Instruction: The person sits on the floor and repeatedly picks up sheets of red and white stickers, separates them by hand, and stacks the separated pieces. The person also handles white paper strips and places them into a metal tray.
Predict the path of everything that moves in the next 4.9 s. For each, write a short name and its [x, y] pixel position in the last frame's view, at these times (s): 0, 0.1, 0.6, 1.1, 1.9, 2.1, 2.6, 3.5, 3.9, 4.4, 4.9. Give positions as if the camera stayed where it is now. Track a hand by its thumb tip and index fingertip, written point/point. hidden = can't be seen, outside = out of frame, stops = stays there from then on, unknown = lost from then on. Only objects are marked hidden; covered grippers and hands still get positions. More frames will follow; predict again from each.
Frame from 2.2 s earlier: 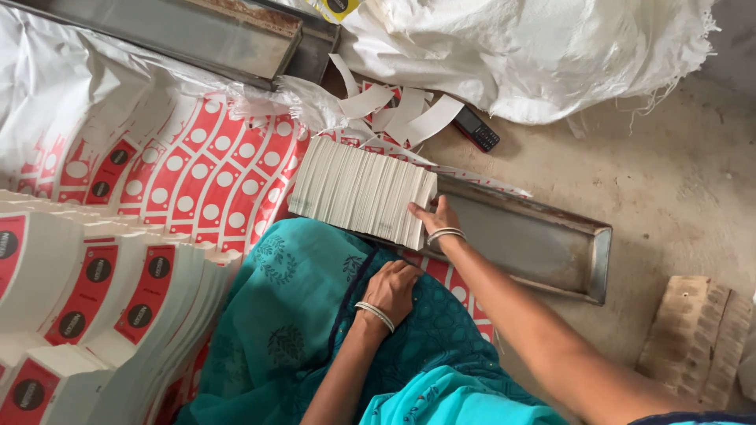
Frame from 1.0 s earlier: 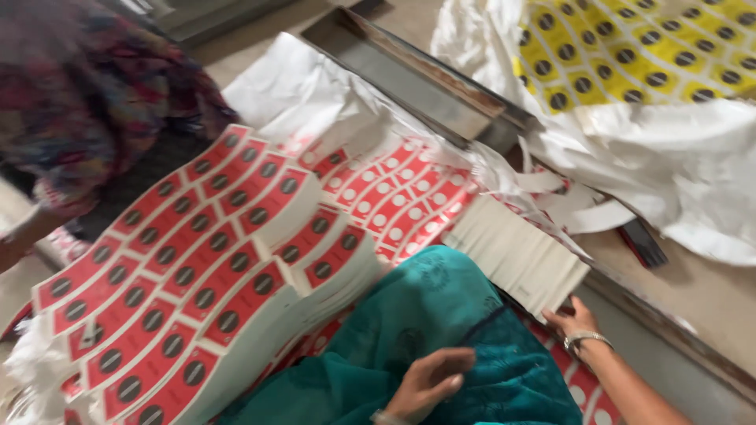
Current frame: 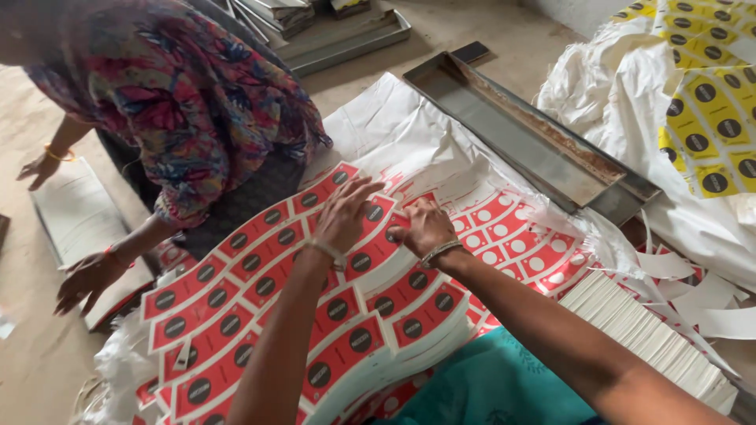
bundle of red and white curved labels: [369, 254] [370, 249] [366, 247] [415, 257] [502, 260] [502, 260] [502, 260] [498, 260] [508, 258] stops
left hand: [368, 202]/[380, 186] [378, 195]/[392, 183] [373, 202]/[382, 194] [380, 299]/[346, 242] [352, 257]/[349, 230] [350, 243]/[349, 219] [349, 238]/[362, 221] [344, 237]/[354, 217] [370, 265]/[363, 216] [377, 259]/[366, 210] [374, 259]/[359, 222]
right hand: [385, 229]/[406, 216] [382, 227]/[402, 219] [367, 268]/[383, 245] [439, 258]/[443, 254] [397, 242]/[415, 225] [396, 235]/[416, 220] [390, 263]/[393, 242] [520, 269]/[541, 268] [402, 245]/[416, 217] [423, 248]/[432, 236] [450, 290]/[454, 277]

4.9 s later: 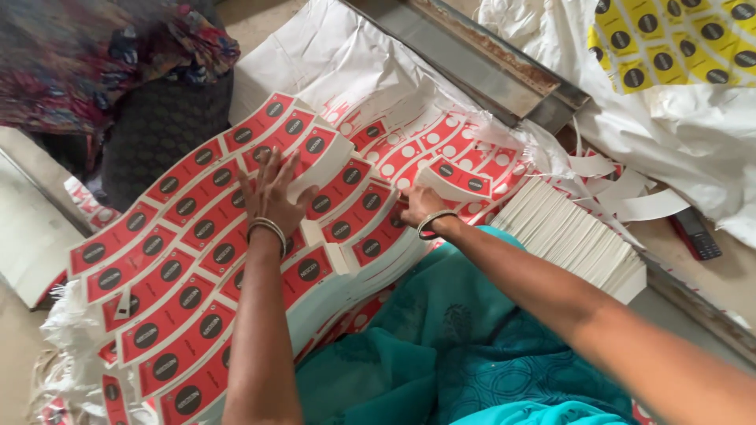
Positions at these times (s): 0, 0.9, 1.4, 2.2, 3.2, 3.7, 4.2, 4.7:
bundle of red and white curved labels: [456, 179] [456, 179] [454, 180] [453, 158] [449, 173] [449, 166] [532, 170] [700, 339]
left hand: [318, 189]/[297, 152] [333, 210]/[324, 191] [450, 201]/[442, 200] [472, 185]/[425, 166] [414, 176]/[406, 183] [480, 255]/[456, 228] [487, 276]/[470, 242] [453, 297]/[426, 262]
right hand: [401, 213]/[404, 201] [467, 253]/[466, 247] [476, 174]/[491, 163] [464, 168]/[454, 164] [470, 189]/[451, 155] [466, 180]/[447, 148] [529, 209]/[552, 159] [686, 331]/[744, 357]

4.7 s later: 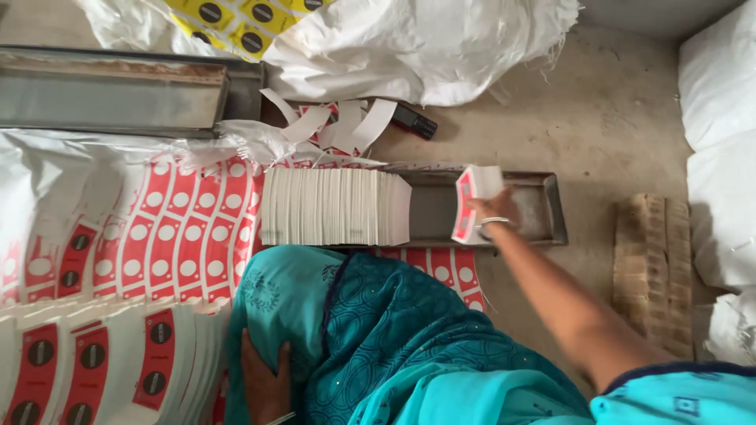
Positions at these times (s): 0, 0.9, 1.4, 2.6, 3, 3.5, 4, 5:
bundle of red and white curved labels: [477, 204] [404, 209] [409, 200] stops
bundle of red and white curved labels: hidden hidden hidden hidden hidden outside [22, 374] [170, 229]
left hand: [286, 343]/[241, 332] [377, 265]/[383, 231] [387, 247]/[400, 214] [304, 372]/[261, 361] outside/[287, 411] outside [32, 364]/[27, 322] outside
right hand: [467, 205]/[507, 193] [392, 227]/[421, 202] [411, 250]/[428, 196] [372, 237]/[377, 193] [181, 293]/[170, 271] [101, 330]/[109, 299] [80, 357]/[102, 331] [186, 206]/[196, 193]

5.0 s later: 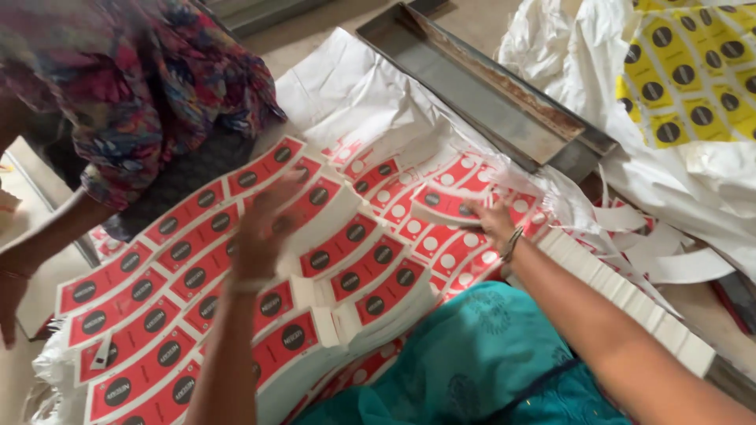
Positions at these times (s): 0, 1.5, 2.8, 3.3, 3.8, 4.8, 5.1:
large stack of red die-cut sheets: [224, 277] [258, 265] [238, 275] [231, 274] stops
bundle of red and white curved labels: [452, 207] [443, 220] stops
left hand: [299, 215]/[297, 189] outside outside [321, 303]/[328, 302] [350, 267]/[396, 242] [363, 273]/[391, 247] [364, 285]/[384, 258]
right hand: [469, 198]/[479, 195] [369, 180]/[367, 173] [394, 225]/[392, 222] [397, 275]/[405, 265] [393, 280]/[401, 255] [373, 367]/[371, 348] [484, 226]/[482, 224]

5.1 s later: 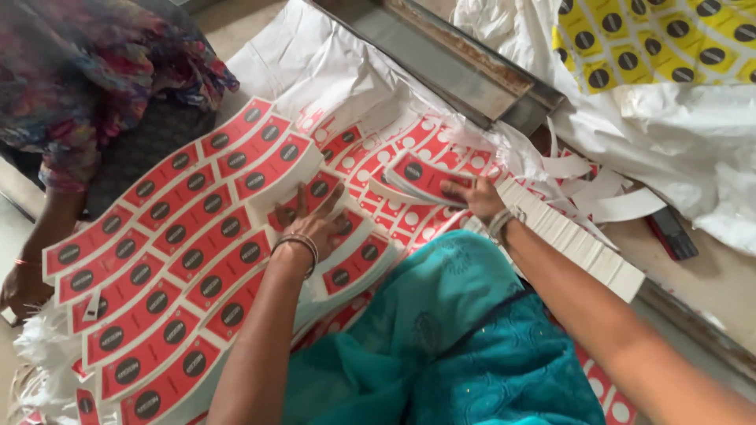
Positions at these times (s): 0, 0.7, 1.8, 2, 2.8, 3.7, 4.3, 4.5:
bundle of red and white curved labels: [411, 195] [411, 195] [411, 195] [411, 195] [424, 169] [394, 181] [414, 177] [414, 177]
left hand: [332, 245]/[350, 221] [334, 229]/[351, 227] [282, 183]/[291, 158] [288, 195]/[293, 158] [326, 154]/[324, 150] [415, 183]/[389, 212] [418, 201]/[395, 150] [409, 210]/[397, 151]
right hand: [443, 185]/[443, 184] [334, 179]/[347, 174] [302, 216]/[313, 199] [313, 204]/[324, 188] [454, 162]/[454, 162] [408, 176]/[423, 189] [441, 196]/[407, 153] [443, 199]/[410, 154]

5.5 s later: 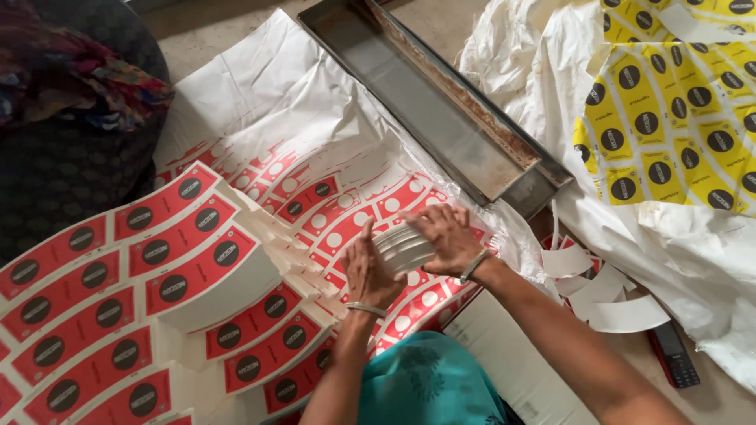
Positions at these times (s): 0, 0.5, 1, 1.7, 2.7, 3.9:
left hand: [403, 272]/[369, 221] [382, 293]/[367, 227] [375, 290]/[370, 229] [375, 290]/[364, 215] [381, 287]/[374, 223] [394, 284]/[381, 229]
right hand: [422, 266]/[398, 218] [399, 270]/[411, 214] [407, 267]/[409, 207] [413, 278]/[404, 229] [405, 269]/[419, 203] [432, 278]/[424, 229]

